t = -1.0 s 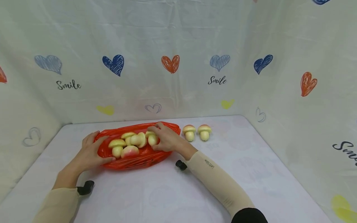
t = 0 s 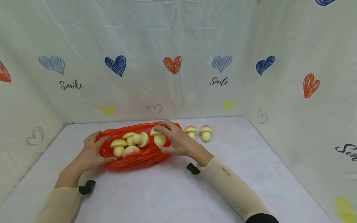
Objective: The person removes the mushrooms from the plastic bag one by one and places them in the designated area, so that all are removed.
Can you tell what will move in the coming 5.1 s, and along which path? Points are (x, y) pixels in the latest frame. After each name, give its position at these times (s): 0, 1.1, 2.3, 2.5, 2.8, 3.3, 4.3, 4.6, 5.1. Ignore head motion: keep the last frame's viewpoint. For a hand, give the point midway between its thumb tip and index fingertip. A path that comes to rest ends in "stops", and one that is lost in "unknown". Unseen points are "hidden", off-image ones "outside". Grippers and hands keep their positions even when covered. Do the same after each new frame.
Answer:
yellow toy mushroom: (158, 136) (191, 130) (215, 126) (217, 127) (220, 129) (221, 132) stops
right hand: (155, 140) (187, 133) (213, 128) (215, 129) (218, 131) (219, 134) stops

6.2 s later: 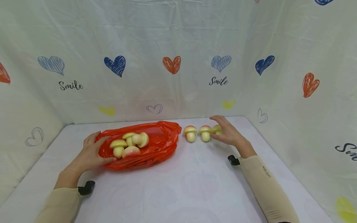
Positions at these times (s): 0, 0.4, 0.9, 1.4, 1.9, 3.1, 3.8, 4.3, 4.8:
right hand: (209, 127) (203, 126) (192, 127) (177, 126) (163, 126) (138, 140) (138, 141) (140, 141) (135, 143)

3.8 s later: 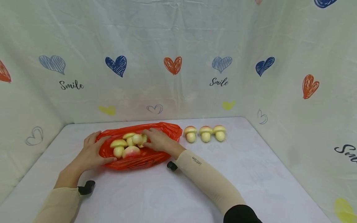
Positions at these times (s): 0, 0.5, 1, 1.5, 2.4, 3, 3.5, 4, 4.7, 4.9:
yellow toy mushroom: (140, 140) (143, 142) (142, 142) (143, 144) (144, 143) (144, 143) (144, 142) (144, 137) (155, 133) (162, 132)
right hand: (139, 141) (141, 141) (135, 143) (138, 144) (138, 143) (139, 144) (139, 144) (140, 139) (152, 134) (158, 134)

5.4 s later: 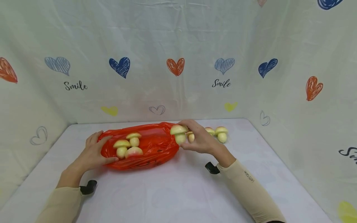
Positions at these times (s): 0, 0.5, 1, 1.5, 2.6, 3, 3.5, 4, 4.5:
yellow toy mushroom: (179, 134) (191, 137) (202, 135) (215, 129) (233, 127) (237, 129) (236, 132) (236, 134) (235, 135)
right hand: (178, 136) (189, 139) (201, 138) (213, 132) (232, 128) (236, 129) (237, 132) stops

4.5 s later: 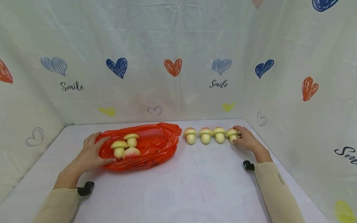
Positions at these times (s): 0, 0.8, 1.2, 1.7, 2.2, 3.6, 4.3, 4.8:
right hand: (234, 134) (234, 133) (234, 133) (235, 128) (228, 125) (188, 132) (158, 139) (145, 144)

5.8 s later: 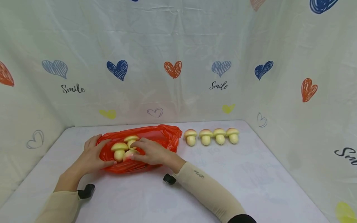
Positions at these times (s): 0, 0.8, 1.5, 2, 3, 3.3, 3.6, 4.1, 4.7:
pink-capped toy mushroom: (131, 155) (129, 156) (129, 156) (130, 155) (144, 149) (144, 149) (146, 149) stops
right hand: (127, 154) (124, 159) (124, 158) (124, 156) (140, 147) (140, 150) (143, 148) (143, 148) (145, 146)

